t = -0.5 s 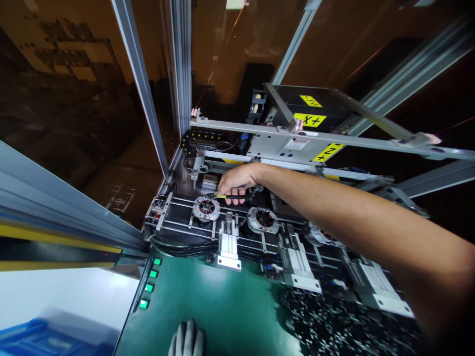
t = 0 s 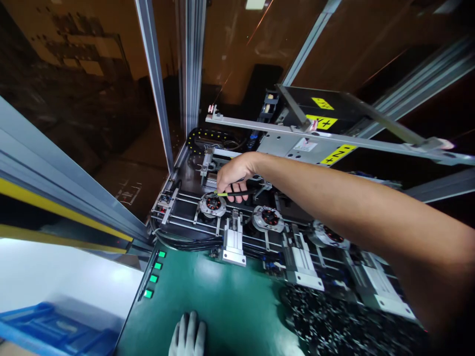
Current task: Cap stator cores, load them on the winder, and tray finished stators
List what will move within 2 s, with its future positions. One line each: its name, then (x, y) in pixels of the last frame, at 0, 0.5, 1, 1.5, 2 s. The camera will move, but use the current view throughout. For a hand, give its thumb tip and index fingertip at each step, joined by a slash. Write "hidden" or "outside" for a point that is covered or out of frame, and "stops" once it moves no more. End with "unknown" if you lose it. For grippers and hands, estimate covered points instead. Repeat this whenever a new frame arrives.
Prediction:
yellow-black cutting pliers: (232, 194) (228, 196) (316, 212) (306, 213) (305, 208)
right hand: (218, 196)/(226, 202) (216, 198)/(220, 204) (298, 217)/(313, 220) (287, 213)/(297, 219) (289, 213)/(295, 216)

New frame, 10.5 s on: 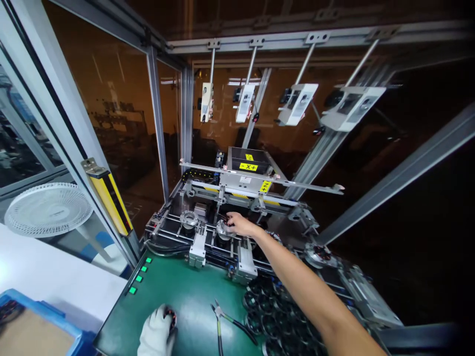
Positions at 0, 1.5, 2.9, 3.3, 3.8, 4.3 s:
copper-wound stator: (170, 316) hidden (173, 291) stops
copper-wound stator: (321, 254) (321, 254) (331, 254) (205, 325) hidden hidden
black unwound stator core: hidden hidden hidden hidden (267, 340) (248, 321)

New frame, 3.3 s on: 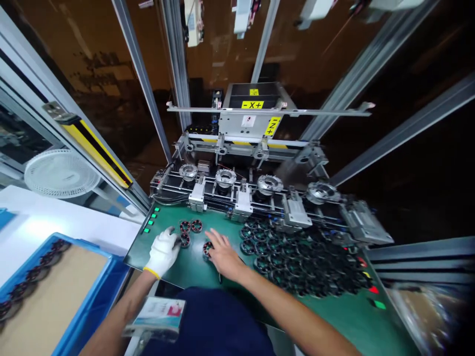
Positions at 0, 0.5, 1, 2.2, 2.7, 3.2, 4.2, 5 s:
copper-wound stator: (209, 249) hidden hidden (189, 245) (189, 245) (189, 245) (189, 245) hidden
black unwound stator core: hidden (261, 257) (244, 244) (187, 162) (192, 162) (184, 163) (197, 170) (222, 249)
left hand: (180, 242)/(181, 237) (202, 242)/(197, 227) (198, 248)/(198, 226) (172, 251)/(166, 241) (172, 251)/(166, 241) (162, 235)/(157, 223) (202, 175)/(194, 164) (216, 255)/(219, 233)
right hand: (213, 254)/(210, 255) (252, 259)/(249, 250) (239, 252)/(236, 252) (185, 168)/(187, 170) (187, 173)/(187, 168) (214, 186)/(207, 178) (269, 288)/(268, 276) (222, 256)/(221, 263)

